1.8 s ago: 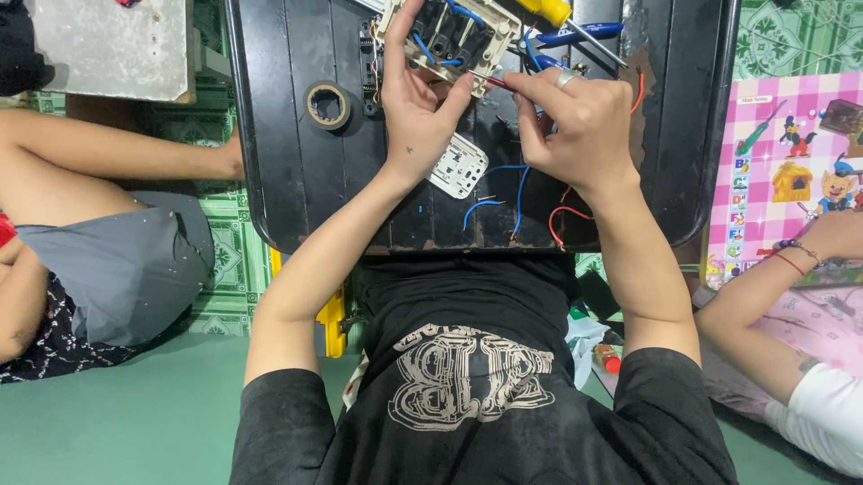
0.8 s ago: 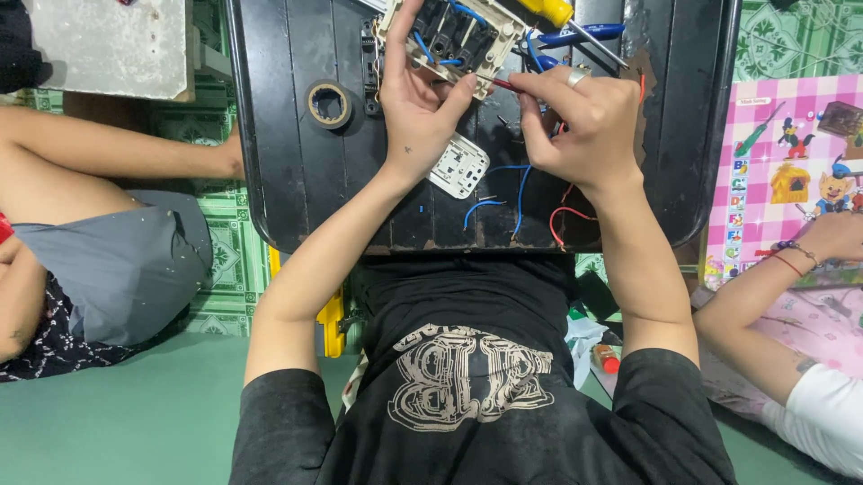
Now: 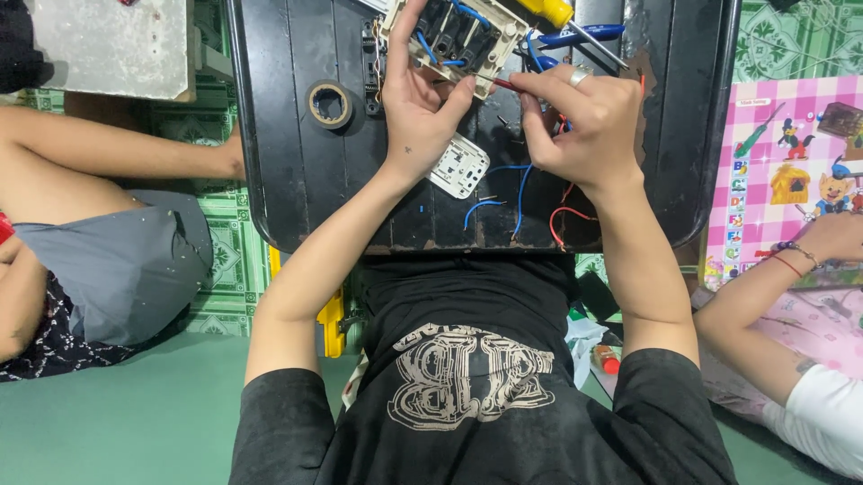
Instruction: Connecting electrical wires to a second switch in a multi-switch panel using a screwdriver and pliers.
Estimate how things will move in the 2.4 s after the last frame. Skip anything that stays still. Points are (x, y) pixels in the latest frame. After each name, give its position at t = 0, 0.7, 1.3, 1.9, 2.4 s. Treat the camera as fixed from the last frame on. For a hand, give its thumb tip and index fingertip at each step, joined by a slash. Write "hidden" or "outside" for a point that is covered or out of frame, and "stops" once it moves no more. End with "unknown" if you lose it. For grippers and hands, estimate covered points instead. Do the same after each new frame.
small red screwdriver: (507, 84) (509, 83) (509, 83) (520, 73) (533, 57)
left hand: (471, 73)/(422, 8) (462, 68)/(408, 5) (465, 69)/(413, 6) (434, 67)/(415, 2) (456, 64)/outside
right hand: (528, 91)/(510, 83) (528, 88)/(513, 81) (528, 88)/(512, 80) (540, 85)/(526, 66) (554, 66)/(539, 53)

